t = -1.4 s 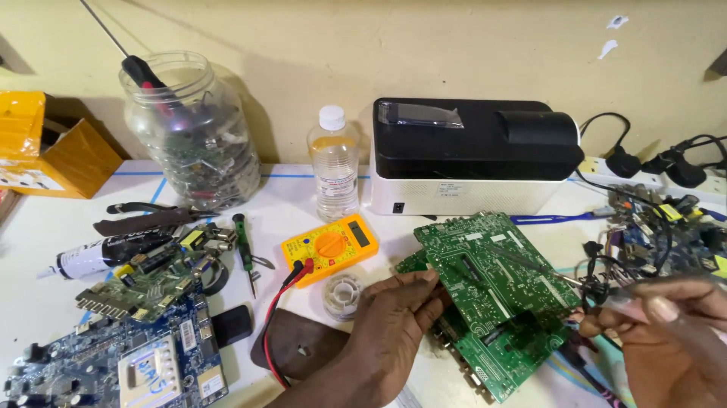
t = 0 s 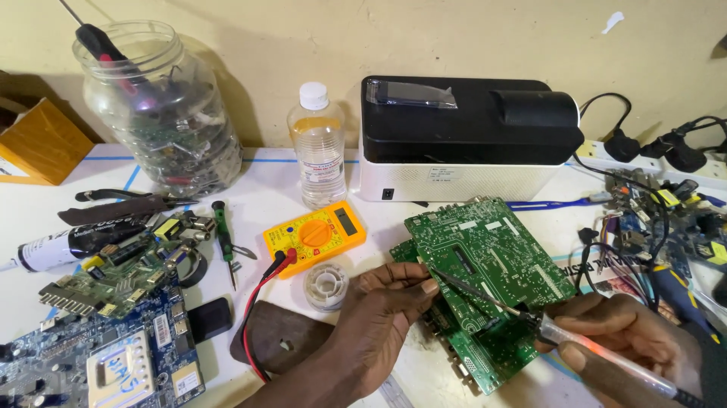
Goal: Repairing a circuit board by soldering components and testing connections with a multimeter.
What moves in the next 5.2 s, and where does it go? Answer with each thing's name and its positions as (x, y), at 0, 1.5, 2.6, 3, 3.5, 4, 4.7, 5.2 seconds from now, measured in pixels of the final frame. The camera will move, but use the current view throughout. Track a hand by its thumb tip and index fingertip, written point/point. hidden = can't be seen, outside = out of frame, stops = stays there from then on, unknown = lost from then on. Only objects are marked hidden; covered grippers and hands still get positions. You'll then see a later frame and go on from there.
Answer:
soldering iron with clear handle: (554, 331) (549, 319) (550, 318) (546, 319) (540, 314) stops
left hand: (433, 289)/(424, 272) (432, 290)/(422, 275) (417, 274)/(419, 268) (419, 272)/(420, 266) (416, 274)/(416, 267) (412, 271)/(416, 265) (410, 270)/(410, 268) (415, 268)/(417, 264)
right hand: (566, 344)/(560, 323) (570, 332)/(556, 307) (573, 331)/(571, 321) (562, 338)/(562, 317) (559, 335)/(552, 302) (560, 336)/(555, 315) (554, 340)/(542, 316) (553, 338)/(542, 314)

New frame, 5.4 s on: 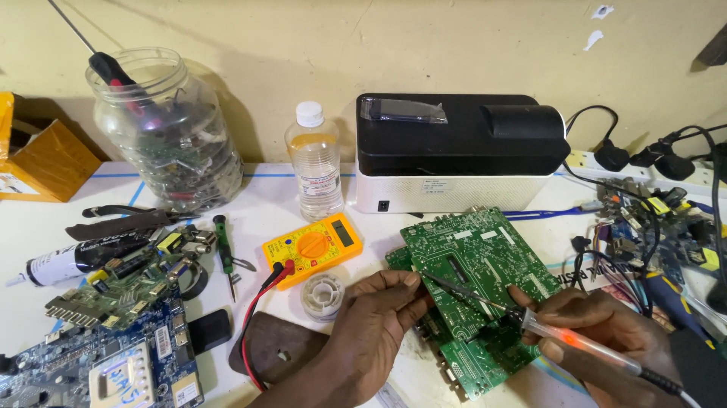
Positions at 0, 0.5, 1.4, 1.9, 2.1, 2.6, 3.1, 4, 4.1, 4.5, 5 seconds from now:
soldering iron with clear handle: (532, 322) (536, 323) (536, 324) (574, 295) (611, 280) (692, 267) (726, 288) (678, 286) (668, 289) (645, 300) (617, 298)
green circuit board with white labels: (475, 270) (476, 269) (475, 271) (476, 269) (484, 277) (472, 133) (466, 117) (459, 127) stops
tiny electronic component: hidden hidden hidden hidden hidden hidden hidden (522, 218) (511, 232) (502, 245) (505, 246)
left hand: (411, 282)/(412, 276) (411, 281)/(410, 275) (412, 283)/(410, 277) (422, 278)/(417, 273) (435, 270)/(434, 264) (396, 109)/(392, 97) (401, 99)/(409, 89) (513, 229)/(515, 215) (506, 241)/(505, 222) (496, 256)/(491, 235) (499, 255)/(496, 240)
right hand: (547, 345)/(534, 320) (552, 343)/(550, 328) (554, 349)/(551, 332) (587, 310)/(575, 285) (632, 301)/(622, 274) (722, 281)/(711, 264) (717, 281)/(723, 261) outside/(684, 268) (707, 284)/(671, 268) (669, 297)/(671, 292) (643, 296)/(637, 287)

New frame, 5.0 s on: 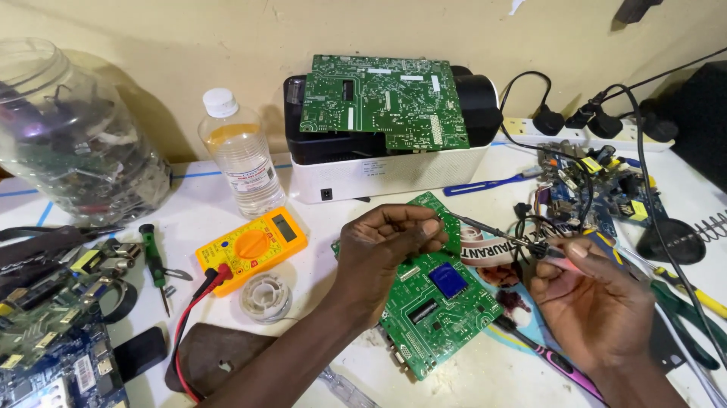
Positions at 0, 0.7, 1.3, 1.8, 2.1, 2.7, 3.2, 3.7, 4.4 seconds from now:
soldering iron with clear handle: (553, 256) (550, 258) (628, 231) (550, 259) (547, 260) (636, 244) (570, 256) (538, 285) (532, 294)
right hand: (575, 252)/(570, 244) (573, 255)/(573, 249) (632, 229)/(632, 226) (576, 255)/(578, 250) (571, 256)/(576, 252) (665, 233)/(640, 260) (579, 259)/(581, 243) (540, 294)/(546, 271) (522, 302)/(536, 290)

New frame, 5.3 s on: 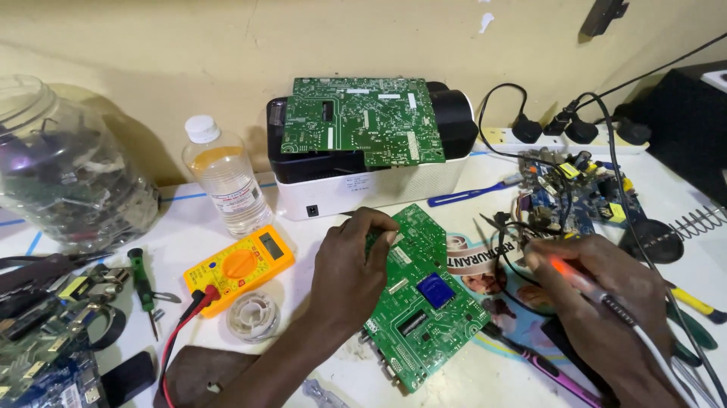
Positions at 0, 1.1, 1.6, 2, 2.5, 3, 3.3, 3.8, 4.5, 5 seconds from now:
soldering iron with clear handle: (543, 256) (572, 257) (560, 261) (556, 262) (560, 263) (643, 240) (585, 262) (567, 262) (564, 264) (569, 261)
green circuit board with blue heatsink: (415, 297) (340, 290) stops
tiny electronic component: hidden (440, 236) (439, 231) (439, 232) (441, 232) (446, 246) (449, 253) (441, 237) stops
left hand: (392, 234)/(394, 230) (433, 245)/(432, 233) (432, 240)/(433, 230) (433, 240)/(434, 229) (435, 238)/(437, 227) (426, 278)/(435, 277) (444, 256)/(442, 251) (437, 244)/(436, 235) stops
right hand: (541, 252)/(548, 241) (593, 248)/(598, 256) (582, 256)/(576, 247) (577, 255)/(576, 248) (583, 255)/(578, 249) (636, 232)/(643, 240) (587, 254)/(588, 256) (588, 252)/(591, 254) (585, 250)/(588, 252) (591, 248)/(601, 250)

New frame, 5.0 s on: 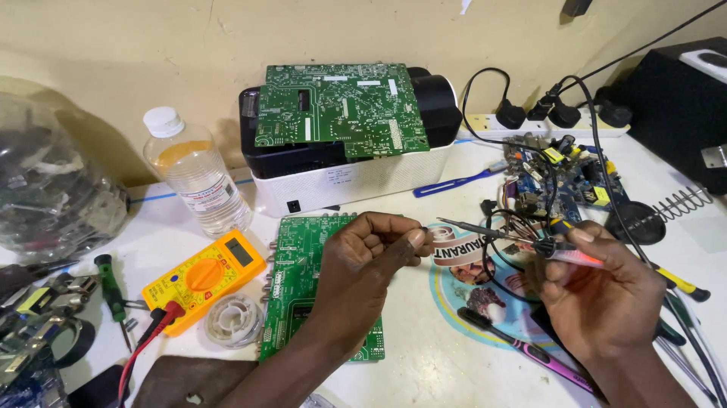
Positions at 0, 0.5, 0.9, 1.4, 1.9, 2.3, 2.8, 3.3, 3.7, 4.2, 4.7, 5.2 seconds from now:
soldering iron with clear handle: (557, 250) (550, 254) (550, 255) (609, 238) (564, 236) (566, 238) (605, 230) (587, 242) (602, 235) (554, 262) (598, 224) (602, 213)
brown sandpaper piece with blue-grey back: (194, 386) (194, 386) (194, 386) (194, 386) (194, 386) (208, 393) (223, 401) (354, 291) (393, 297) (398, 297) (336, 224) (325, 235)
tiny electronic component: (425, 229) (426, 229) (426, 229) hidden hidden hidden (434, 305) (434, 305) (434, 305) (434, 305) (434, 305) (431, 284)
left hand: (419, 236)/(419, 228) (421, 235)/(419, 227) (424, 235)/(422, 231) (419, 279)/(428, 261) (420, 308)/(428, 313) (263, 372)/(261, 364) outside/(212, 335) (389, 286)/(390, 241) (431, 302)/(417, 288) (436, 301)/(423, 296) (373, 250)/(348, 200) (432, 306)/(430, 301)
right hand: (579, 237)/(588, 238) (572, 240)/(576, 241) (574, 241)/(576, 242) (634, 228)/(638, 232) (558, 235)/(571, 232) (571, 239)/(574, 223) (629, 228)/(628, 231) (605, 260)/(605, 233) (612, 259)/(615, 237) (565, 272)/(571, 249) (598, 230)/(593, 209) (619, 211)/(610, 218)

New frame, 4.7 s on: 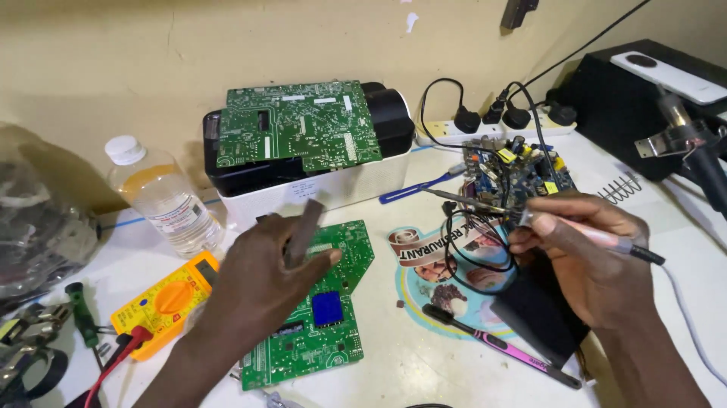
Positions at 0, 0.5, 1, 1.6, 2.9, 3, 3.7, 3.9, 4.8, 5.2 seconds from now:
soldering iron with clear handle: (534, 218) (537, 207) (502, 248) (492, 252) (491, 252) (492, 252) (490, 253) (490, 253) (478, 253) (482, 254)
brown sandpaper piece with blue-grey back: (302, 233) (293, 245) stops
tiny electronic component: (400, 304) (393, 284) (386, 262) (381, 258) (381, 258) (381, 258) (381, 255) (380, 255) (416, 268) (426, 275)
left hand: (335, 256)/(309, 211) (398, 305)/(397, 300) (382, 269)/(387, 264) (377, 264)/(378, 255) (377, 265)/(381, 257) (377, 264)/(380, 257) (375, 262)/(379, 252) (376, 261)/(381, 254) (409, 274)/(414, 262) (420, 280)/(420, 272)
right hand: (533, 223)/(529, 204) (550, 204)/(544, 211) (504, 232)/(512, 233) (493, 234)/(509, 238) (493, 234)/(508, 238) (492, 234)/(509, 237) (492, 237)/(507, 236) (493, 237)/(503, 235) (429, 285)/(450, 240) (431, 289)/(457, 245)

